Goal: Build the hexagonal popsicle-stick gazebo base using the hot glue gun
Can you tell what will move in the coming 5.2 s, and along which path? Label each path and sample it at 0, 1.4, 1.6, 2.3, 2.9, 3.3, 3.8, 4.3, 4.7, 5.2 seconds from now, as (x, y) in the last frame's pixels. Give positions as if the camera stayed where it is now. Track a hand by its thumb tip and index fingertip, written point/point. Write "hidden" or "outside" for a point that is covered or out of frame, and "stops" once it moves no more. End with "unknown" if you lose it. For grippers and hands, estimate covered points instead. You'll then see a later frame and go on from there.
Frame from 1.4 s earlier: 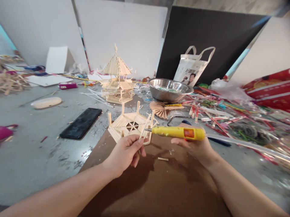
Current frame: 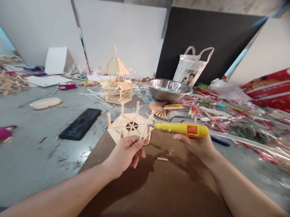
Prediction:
yellow hot glue gun: (184, 129) (188, 124) (194, 110) (173, 119) stops
pair of thin wooden sticks: (146, 128) (147, 130) (148, 131) (150, 132) (150, 134) (155, 137) (155, 140) stops
left hand: (146, 140)/(146, 148) (146, 140)/(147, 147) (146, 141)/(147, 150) (147, 142)/(150, 148) (149, 144)/(151, 149) (152, 149)/(153, 155) (153, 152)/(151, 161) (153, 153)/(153, 161) (154, 153)/(153, 162) (151, 148)/(154, 157)
right hand: (172, 136)/(178, 136) (178, 128)/(179, 127) (194, 112)/(186, 117) (173, 119)/(169, 122) (165, 130)/(161, 127) (165, 131)/(165, 132) (164, 130)/(165, 132) (166, 131)/(160, 127) (166, 132)/(163, 132) (166, 131)/(164, 130)

